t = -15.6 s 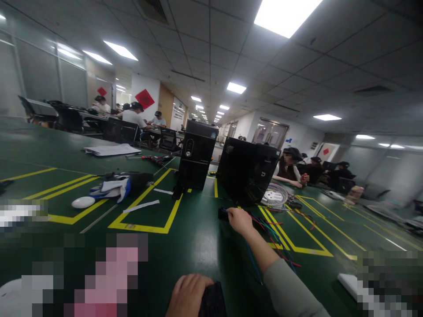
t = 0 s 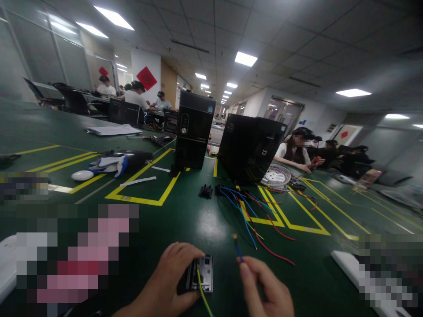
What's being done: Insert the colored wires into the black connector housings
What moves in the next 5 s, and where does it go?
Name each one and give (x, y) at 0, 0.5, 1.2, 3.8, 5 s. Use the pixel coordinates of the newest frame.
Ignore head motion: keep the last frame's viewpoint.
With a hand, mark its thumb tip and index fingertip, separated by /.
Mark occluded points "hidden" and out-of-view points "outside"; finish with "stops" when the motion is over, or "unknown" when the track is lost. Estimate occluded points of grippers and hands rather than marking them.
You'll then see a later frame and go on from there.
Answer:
short blue wire: (240, 254) (270, 241) (317, 275) (313, 274) (313, 274)
yellow-green wire: (202, 294) (203, 294) (203, 293) (206, 274) hidden
right hand: (242, 269)/(236, 266) (271, 249)/(266, 248) (320, 278)/(316, 279) (219, 281)/(209, 281) unknown

